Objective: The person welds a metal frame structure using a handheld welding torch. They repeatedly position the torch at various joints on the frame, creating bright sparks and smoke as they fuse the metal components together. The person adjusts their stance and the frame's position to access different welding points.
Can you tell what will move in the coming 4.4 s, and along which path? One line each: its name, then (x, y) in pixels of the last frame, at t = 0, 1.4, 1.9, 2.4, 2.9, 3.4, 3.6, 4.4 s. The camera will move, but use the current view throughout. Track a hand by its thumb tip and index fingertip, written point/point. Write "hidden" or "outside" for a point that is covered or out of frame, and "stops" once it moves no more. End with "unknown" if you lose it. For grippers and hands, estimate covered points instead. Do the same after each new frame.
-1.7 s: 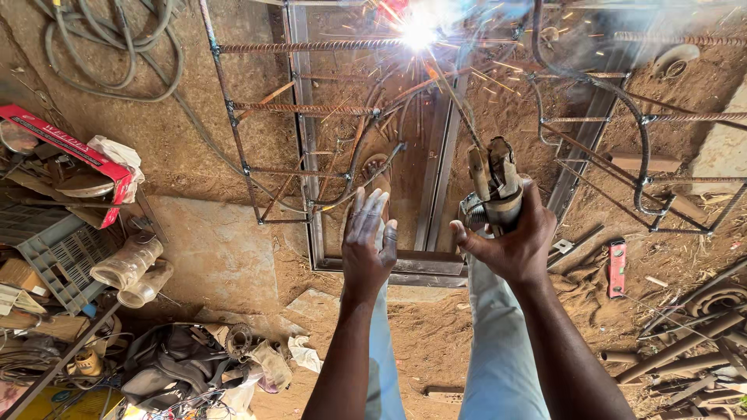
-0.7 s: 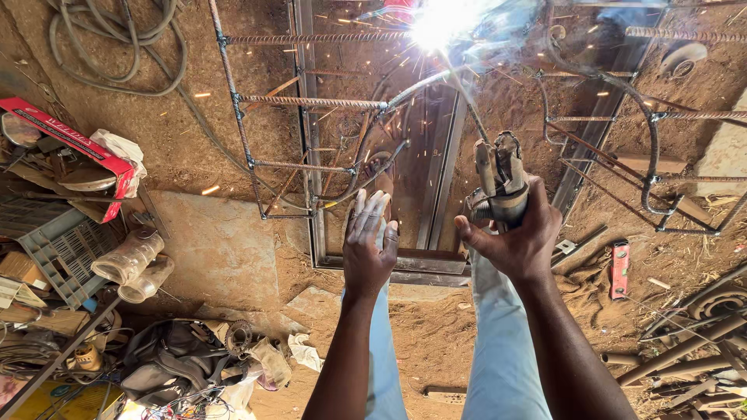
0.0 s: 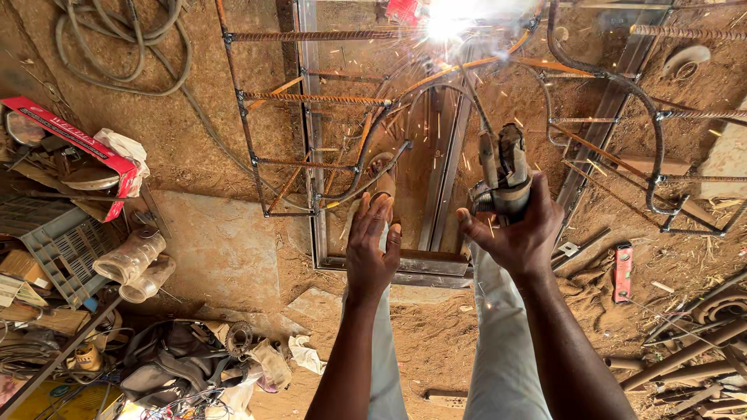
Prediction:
welding electrode holder with rod: (508, 177) (503, 172) (490, 172) (484, 166) (487, 168) (485, 165) (489, 166) (496, 165)
left hand: (394, 225)/(388, 198) (465, 235)/(461, 208) (458, 233)/(455, 204) (457, 228)/(453, 202) (455, 232)/(453, 199) (458, 224)/(456, 199) stops
right hand: (458, 212)/(509, 188) (461, 208)/(504, 181) (454, 209)/(496, 179) (455, 207)/(495, 179) (453, 209)/(492, 178) (452, 205)/(494, 180) (452, 205)/(496, 179) (458, 198)/(501, 165)

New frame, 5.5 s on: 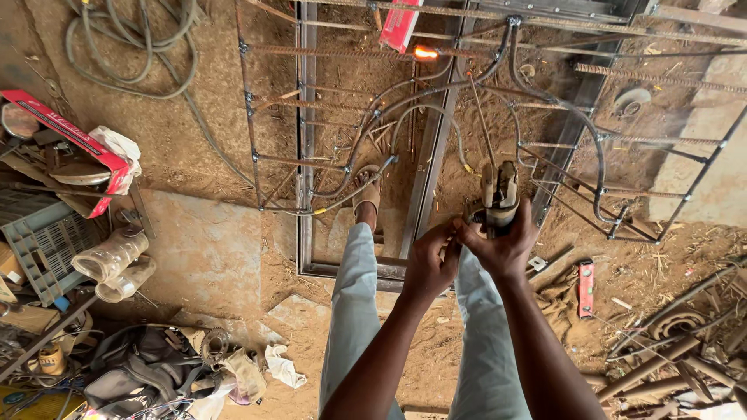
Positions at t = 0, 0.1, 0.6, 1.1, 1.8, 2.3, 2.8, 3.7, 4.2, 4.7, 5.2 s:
welding electrode holder with rod: (500, 198) (501, 214) (464, 231) (493, 188) (529, 187) (533, 184) (547, 187) (536, 174) stops
left hand: (457, 238)/(461, 224) (459, 249)/(461, 238) (463, 273)/(443, 237) (492, 233)/(457, 193) (293, 3)/outside outside outside outside/(314, 0) outside outside/(315, 2) outside/(312, 0)
right hand: (459, 222)/(496, 200) (460, 233)/(497, 212) (451, 257)/(471, 234) (481, 210)/(499, 187) (495, 210)/(521, 183) (485, 215)/(524, 172) (497, 203)/(548, 182) (495, 189)/(536, 171) (494, 187)/(537, 168) stops

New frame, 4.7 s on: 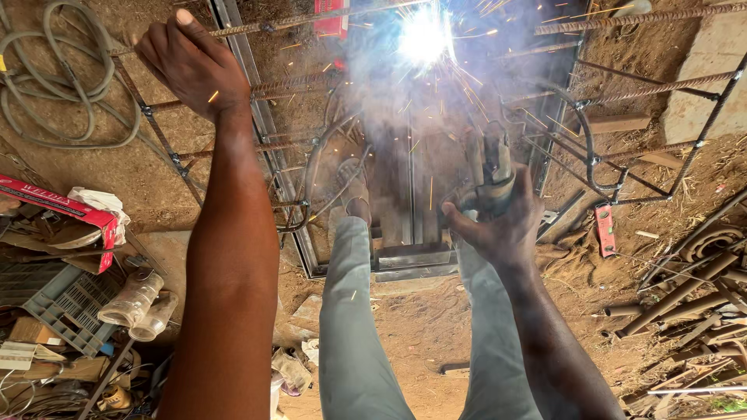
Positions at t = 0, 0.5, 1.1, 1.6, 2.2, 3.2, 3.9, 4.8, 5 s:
welding electrode holder with rod: (493, 173) (492, 173) (489, 174) (493, 173) (519, 190) (495, 174) (504, 170) (517, 185) (516, 177)
left hand: (178, 20)/(195, 30) (188, 19)/(191, 30) (188, 17)/(188, 26) (184, 15)/(191, 27) (200, 23)/(201, 26) (209, 36)/(218, 45) (211, 35)/(222, 47) (222, 17)/(229, 35) (213, 22)/(220, 34)
right hand: (446, 203)/(492, 172) (447, 201)/(492, 169) (445, 206)/(491, 177) (449, 203)/(492, 171) (459, 219)/(518, 174) (446, 202)/(495, 162) (444, 197)/(503, 157) (459, 211)/(513, 176) (459, 207)/(512, 164)

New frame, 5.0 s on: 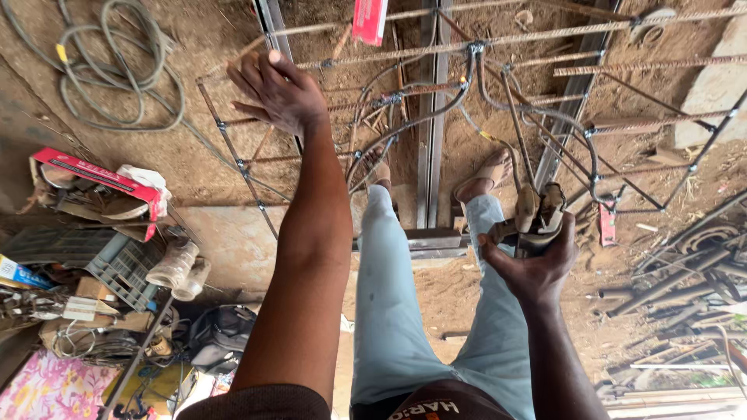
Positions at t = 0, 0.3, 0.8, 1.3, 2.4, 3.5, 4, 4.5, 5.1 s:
welding electrode holder with rod: (537, 222) (536, 218) (518, 219) (510, 219) (505, 193) (498, 179) (511, 182) (508, 188) (522, 224)
right hand: (487, 242)/(534, 211) (483, 235)/(553, 205) (474, 234)/(524, 206) (466, 237)/(512, 209) (472, 218)/(508, 199) (464, 207)/(510, 175) (471, 206)/(508, 182) (466, 214)/(506, 186) (476, 240)/(519, 214)

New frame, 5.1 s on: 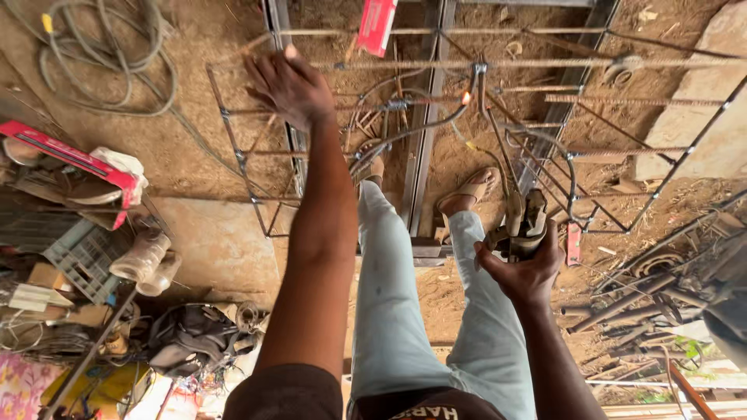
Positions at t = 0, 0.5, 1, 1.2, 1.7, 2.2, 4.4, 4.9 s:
welding electrode holder with rod: (524, 226) (497, 256) (498, 251) (492, 243) (474, 215) (483, 216) (506, 236) (521, 247)
left hand: (285, 49)/(282, 46) (288, 36)/(253, 19) (290, 154)/(264, 132) (366, 219)/(359, 202) (391, 196)/(393, 195) (361, 132)/(348, 125) unknown
right hand: (478, 239)/(521, 216) (464, 268)/(496, 248) (476, 270)/(502, 243) (476, 262)/(497, 238) (461, 232)/(477, 212) (467, 230)/(487, 212) (488, 248)/(510, 231) (497, 255)/(524, 239)

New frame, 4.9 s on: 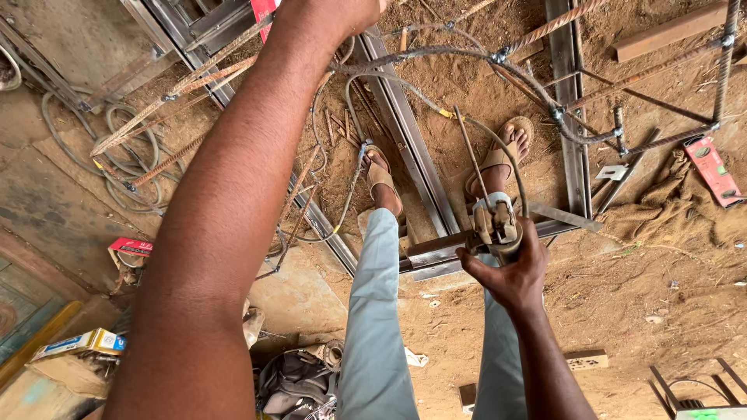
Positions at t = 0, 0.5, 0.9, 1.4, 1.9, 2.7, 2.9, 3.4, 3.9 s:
welding electrode holder with rod: (497, 228) (503, 227) (517, 227) (524, 223) (523, 214) (527, 170) (533, 151) (484, 105) (493, 112)
short rebar piece: hidden (379, 7) (379, 9) (361, 16) hidden hidden hidden hidden hidden
right hand: (463, 248)/(501, 215) (467, 243)/(510, 211) (472, 240)/(515, 207) (475, 237)/(521, 205) (475, 229)/(525, 194) (474, 203)/(541, 166) (475, 186)/(540, 141) (440, 152)/(494, 112) (443, 157)/(498, 117)

